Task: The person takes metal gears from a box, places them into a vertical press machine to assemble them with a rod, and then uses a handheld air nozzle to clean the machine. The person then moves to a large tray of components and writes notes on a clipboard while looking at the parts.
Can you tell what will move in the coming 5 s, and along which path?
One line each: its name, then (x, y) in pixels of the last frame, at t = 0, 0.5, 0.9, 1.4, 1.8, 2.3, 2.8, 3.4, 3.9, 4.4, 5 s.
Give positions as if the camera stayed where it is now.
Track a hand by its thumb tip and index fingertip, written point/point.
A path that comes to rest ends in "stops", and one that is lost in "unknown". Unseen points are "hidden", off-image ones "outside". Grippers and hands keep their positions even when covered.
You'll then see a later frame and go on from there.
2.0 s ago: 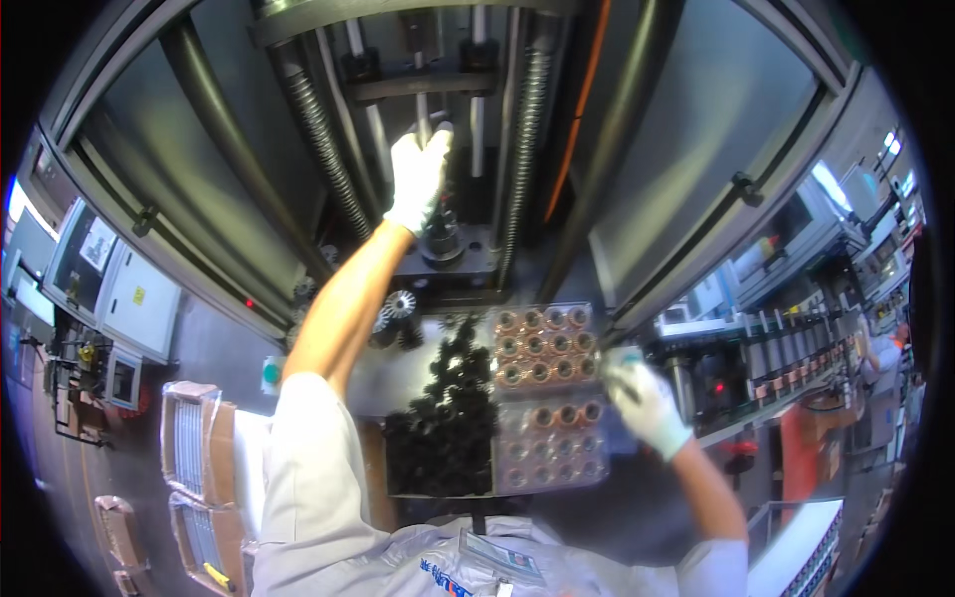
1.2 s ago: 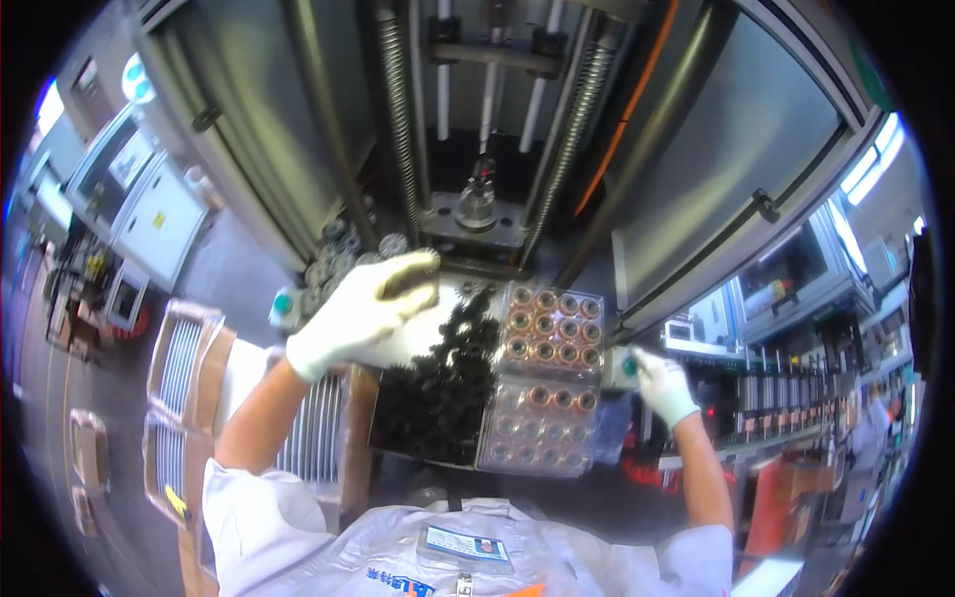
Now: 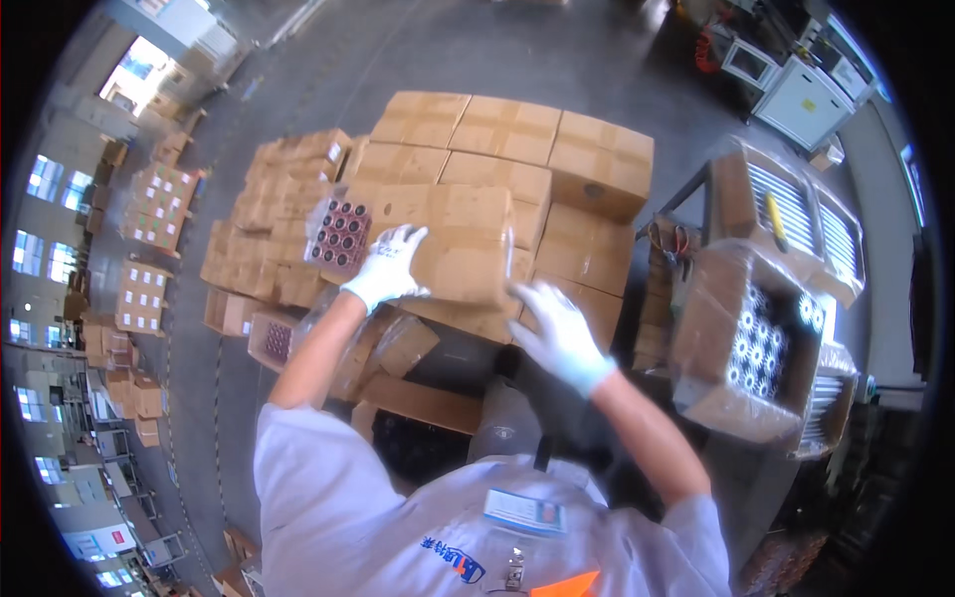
cardboard box of rotor cores: (425, 242) (410, 212) (415, 217) (417, 224) (419, 220) (416, 225) (421, 218) (418, 210) (452, 242) (603, 327) hidden
left hand: (426, 292)/(421, 231) (423, 282)/(426, 251) (431, 338)/(424, 325) (404, 257)/(414, 201) (384, 223)/(413, 193) (388, 207)/(410, 194) (398, 179)/(404, 170) (411, 254)/(403, 216) (390, 314)/(369, 277) (686, 342)/(696, 314) (781, 555)/(785, 552)
right hand: (515, 326)/(518, 293) (441, 280)/(458, 249) (465, 252)/(481, 197) (479, 248)/(477, 214) (492, 223)/(463, 201) (496, 230)/(471, 201) (493, 184)/(477, 175) (449, 229)/(461, 211) (490, 204)/(492, 204) (658, 459)/(673, 430) outside

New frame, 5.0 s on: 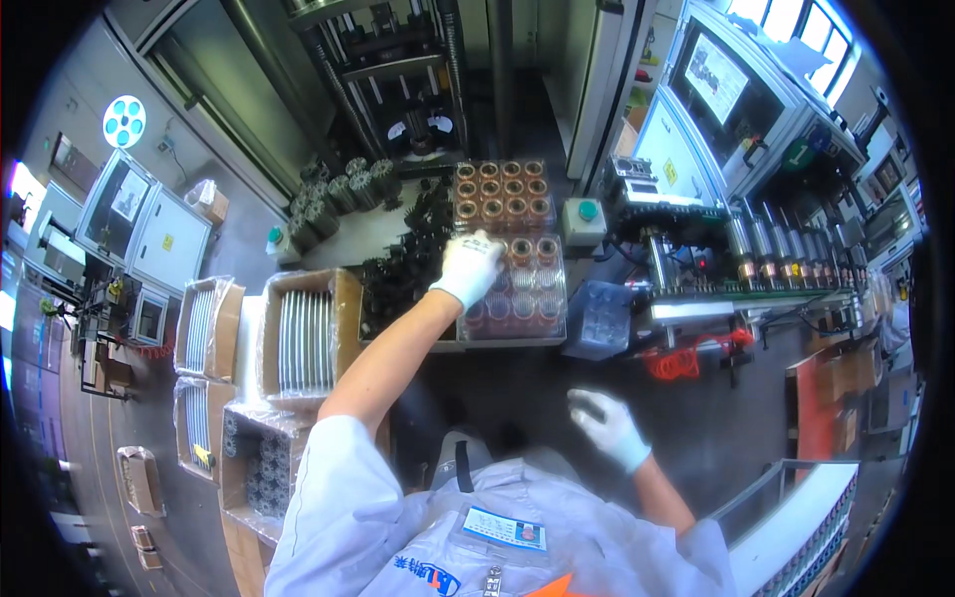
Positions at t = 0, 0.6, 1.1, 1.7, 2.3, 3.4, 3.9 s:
slotted metal rotor core: (418, 125) (418, 125) (418, 107) (708, 237) (689, 254) hidden hidden
copper commutator: (495, 248) (390, 237) (353, 232) (422, 137) (426, 150) hidden hidden
black plastic toothed end cap: hidden hidden hidden hidden hidden (413, 209) (426, 160)
left hand: (499, 266)/(496, 255) (385, 238)/(393, 238) (350, 233)/(351, 234) (424, 143)/(420, 136) (438, 164)/(427, 147) (320, 242)/(318, 220) (323, 245)/(318, 228)
right hand: (577, 414)/(574, 394) (429, 169)/(450, 134) (403, 122)/(424, 116) (692, 241)/(718, 239) (708, 239)/(724, 216) (418, 216)/(422, 212) (433, 166)/(425, 153)

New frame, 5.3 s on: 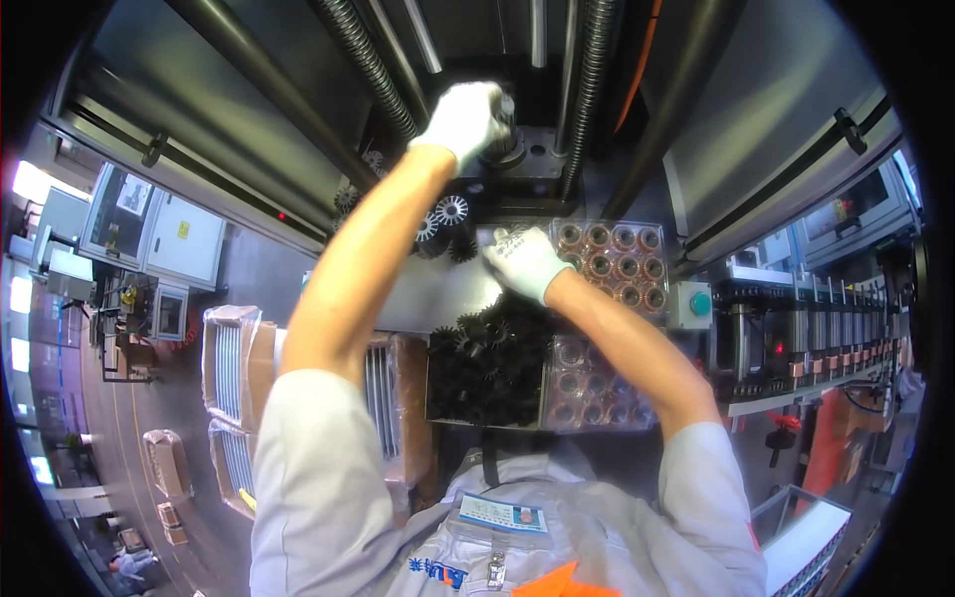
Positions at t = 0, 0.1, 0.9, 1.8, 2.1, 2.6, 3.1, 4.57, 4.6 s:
copper commutator: (622, 344) (622, 344) (622, 344) (622, 344) (622, 344) (622, 344) (622, 344) (505, 507) (484, 521)
slotted metal rotor core: (495, 113) (479, 132) (487, 135) (487, 135) (487, 135) (487, 135) (487, 135) hidden hidden
black plastic toothed end cap: (492, 254) (479, 259) (487, 223) (485, 114) (486, 122) (491, 123) (491, 123) hidden hidden
steel shaft: hidden hidden (349, 390) (356, 285) (439, 103) (456, 6) hidden hidden hidden
left hand: (505, 131)/(496, 110) (488, 145)/(479, 127) (362, 380)/(347, 369) (379, 310)/(377, 305) (461, 142)/(465, 138) outside/(473, 20) (528, 247)/(527, 209) (487, 528)/(491, 512) (481, 538)/(486, 523)
right hand: (497, 261)/(491, 253) (491, 266)/(489, 261) (500, 232)/(488, 200) (509, 120)/(491, 89) (514, 143)/(498, 115) (691, 372)/(687, 355) (733, 289)/(740, 258) (558, 478)/(545, 462) (546, 489)/(530, 476)

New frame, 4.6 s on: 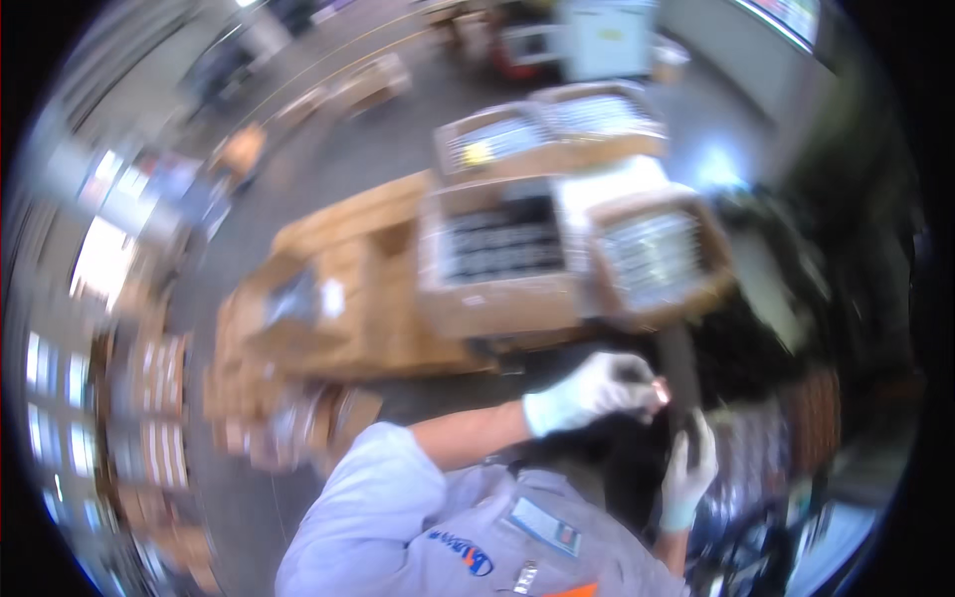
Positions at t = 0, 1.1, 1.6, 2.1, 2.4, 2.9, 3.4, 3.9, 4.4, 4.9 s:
clear plastic box liner: hidden (249, 332) (257, 335) (249, 332) (240, 339) (243, 332) (230, 312) (209, 310) hidden hidden
copper commutator: (658, 393) hidden hidden hidden hidden hidden hidden hidden (546, 405) (707, 307)
left hand: (654, 396)/(655, 395) (266, 333)/(251, 314) (254, 330)/(253, 333) (260, 349)/(252, 315) (234, 395)/(236, 394) (249, 350)/(250, 322) (202, 329)/(202, 329) (258, 293)/(271, 289) (546, 401)/(556, 401) (699, 290)/(700, 305)
right hand: (683, 435)/(694, 413) (274, 326)/(271, 312) (293, 316)/(293, 312) (297, 306)/(299, 305) (282, 316)/(297, 313) (288, 327)/(275, 298) (267, 251)/(276, 250) (261, 322)/(255, 293) (536, 426)/(551, 389) (786, 333)/(805, 325)

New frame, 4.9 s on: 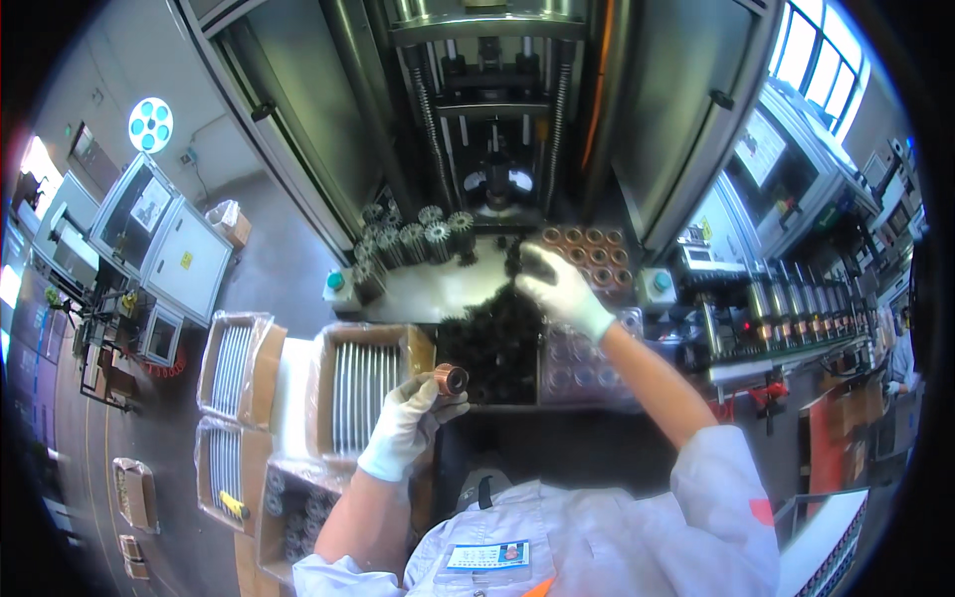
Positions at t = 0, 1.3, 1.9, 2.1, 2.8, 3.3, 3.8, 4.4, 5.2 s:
copper commutator: (449, 379) (490, 186) (504, 193) (501, 194) (500, 191) hidden hidden hidden hidden
slotted metal rotor core: (497, 179) (713, 296) (729, 313) hidden hidden hidden hidden hidden hidden
slotted metal rotor core: hidden hidden hidden hidden (365, 282) (366, 279) (365, 289) (438, 220) (494, 154)
black plastic toothed end cap: hidden hidden hidden hidden (466, 255) (484, 259) (522, 199) (508, 157) hidden
left hand: (430, 381)/(447, 374) (492, 191)/(488, 188) (516, 210)/(500, 193) (507, 209)/(503, 196) (326, 309)/(326, 285) (364, 292)/(362, 272) (371, 304)/(368, 286) (438, 239)/(422, 220) (491, 165)/(492, 147)
right hand: (520, 282)/(526, 248) (699, 299)/(720, 292) (733, 300)/(751, 279) (706, 311)/(711, 291) (470, 263)/(462, 256) (478, 279)/(481, 273) (529, 205)/(520, 193) (520, 155)/(518, 144) (495, 268)/(492, 259)

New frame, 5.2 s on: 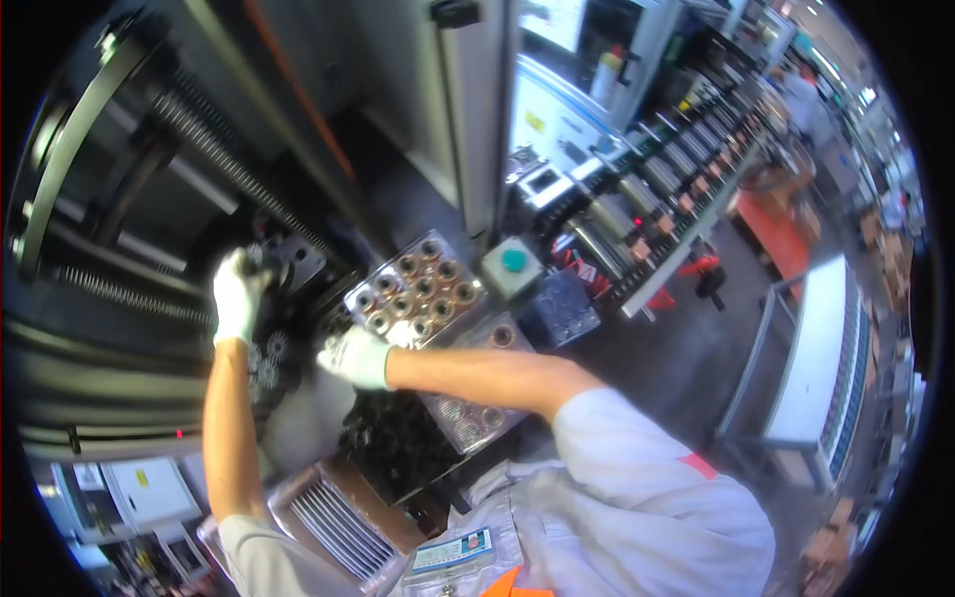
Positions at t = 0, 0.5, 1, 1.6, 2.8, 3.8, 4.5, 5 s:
black plastic toothed end cap: (327, 349) (357, 348) (318, 360) (254, 255) (246, 267) hidden hidden hidden
steel shaft: hidden hidden (344, 522) (355, 522) (160, 204) hidden hidden hidden
red air blow gun: hidden hidden hidden hidden hidden (692, 245) (798, 261) (794, 198)
left hand: (264, 276)/(250, 258) (271, 433)/(267, 425) (331, 496)/(317, 492) (373, 536)/(370, 532) (188, 190)/(188, 201) (543, 323)/(530, 308) (700, 217)/(690, 199) (746, 152)/(739, 145)
right hand: (343, 368)/(334, 360) (384, 363)/(372, 358) (336, 348)/(325, 336) (271, 246)/(257, 240) (585, 338)/(575, 327) (699, 253)/(700, 241) (799, 262)/(798, 260) (794, 199)/(791, 198)

